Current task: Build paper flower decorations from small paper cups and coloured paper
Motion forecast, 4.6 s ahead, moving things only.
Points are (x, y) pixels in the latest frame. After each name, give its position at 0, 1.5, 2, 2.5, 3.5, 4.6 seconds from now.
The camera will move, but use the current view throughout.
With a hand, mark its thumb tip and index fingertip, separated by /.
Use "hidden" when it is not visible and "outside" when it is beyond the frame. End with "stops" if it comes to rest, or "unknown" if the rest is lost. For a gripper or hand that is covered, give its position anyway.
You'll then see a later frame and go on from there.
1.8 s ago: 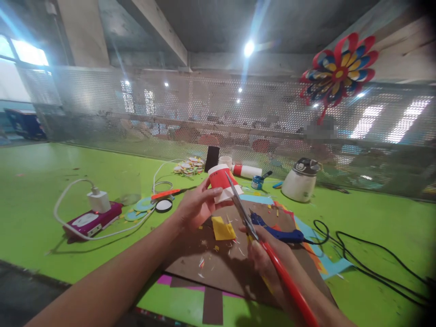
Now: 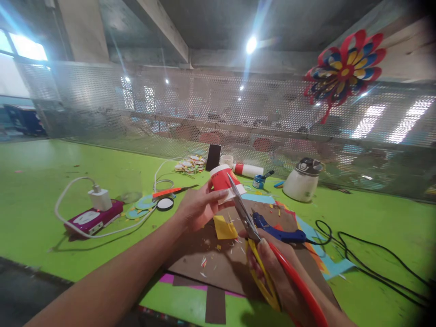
red and white paper cup: (225, 183) (226, 184) (227, 185) (224, 190) (222, 197) (218, 183)
scissors with red and yellow handles: (258, 240) (258, 239) (258, 240) (255, 246) (265, 239) (267, 231)
left hand: (228, 193)/(228, 172) (230, 195)/(229, 174) (227, 192)/(230, 176) (214, 174)/(219, 176) (218, 200)/(222, 183) (218, 193)/(215, 175)
right hand: (254, 237)/(238, 237) (255, 235)/(256, 268) (252, 237)/(242, 246) (244, 247)/(237, 251) (270, 240)/(253, 244) (256, 235)/(250, 232)

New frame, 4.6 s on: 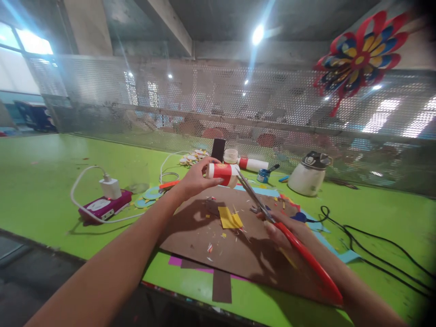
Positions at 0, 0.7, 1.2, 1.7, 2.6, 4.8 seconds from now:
red and white paper cup: (223, 174) (233, 181) (235, 181) (235, 178) (238, 180) (241, 175)
scissors with red and yellow handles: (272, 220) (262, 225) (264, 225) (270, 223) stops
left hand: (224, 183)/(220, 166) (232, 190)/(226, 167) (232, 191)/(227, 171) (234, 190)/(230, 168) (237, 194)/(232, 171) (235, 183)/(235, 175)
right hand: (262, 223)/(255, 221) (247, 236)/(259, 217) (260, 233)/(261, 220) (272, 231)/(263, 212) (276, 226)/(263, 206) (272, 229)/(258, 216)

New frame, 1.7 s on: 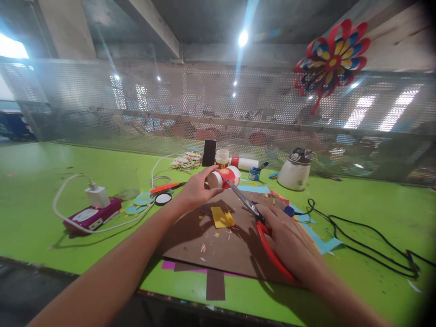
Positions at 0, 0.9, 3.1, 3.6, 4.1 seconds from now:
left hand: (224, 190)/(220, 169) (227, 194)/(222, 171) (224, 183)/(224, 175) (224, 185)/(222, 174) (221, 179)/(222, 172)

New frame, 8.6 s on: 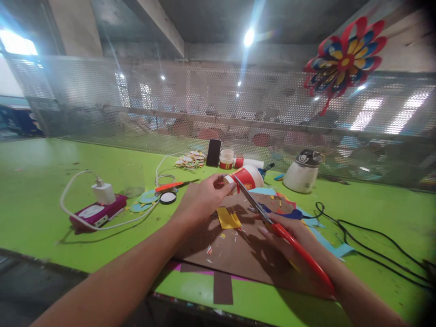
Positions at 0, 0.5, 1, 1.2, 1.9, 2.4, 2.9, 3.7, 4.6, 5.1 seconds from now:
right hand: (260, 227)/(248, 216) (260, 229)/(251, 224) (260, 228)/(250, 220) (263, 230)/(252, 221) (260, 229)/(252, 226) (260, 229)/(250, 221) (262, 231)/(254, 232) (260, 228)/(250, 216) stops

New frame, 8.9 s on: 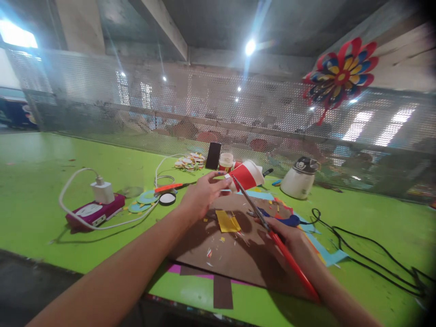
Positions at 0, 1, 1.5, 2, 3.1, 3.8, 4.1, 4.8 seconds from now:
red and white paper cup: (245, 175) (244, 174) (247, 177) (248, 176) (240, 177) (239, 189) (229, 197) (229, 197)
scissors with red and yellow handles: (268, 229) (269, 231) (270, 231) (267, 229) (268, 229) (268, 228) (267, 227) (265, 248)
round paper cup base with red edge: hidden hidden hidden hidden (232, 186) (232, 191) (225, 186) (212, 181)
left hand: (234, 181)/(231, 177) (231, 179)/(230, 176) (232, 183)/(228, 179) (234, 184)/(229, 180) (235, 186)/(230, 180) (237, 193)/(236, 184) (232, 189)/(227, 180) (218, 177)/(210, 173)
right hand: (262, 233)/(252, 217) (261, 231)/(249, 218) (258, 232)/(251, 216) (255, 232)/(250, 212) (265, 231)/(253, 215) (264, 232)/(254, 221) (261, 229)/(258, 219) (278, 262)/(265, 245)

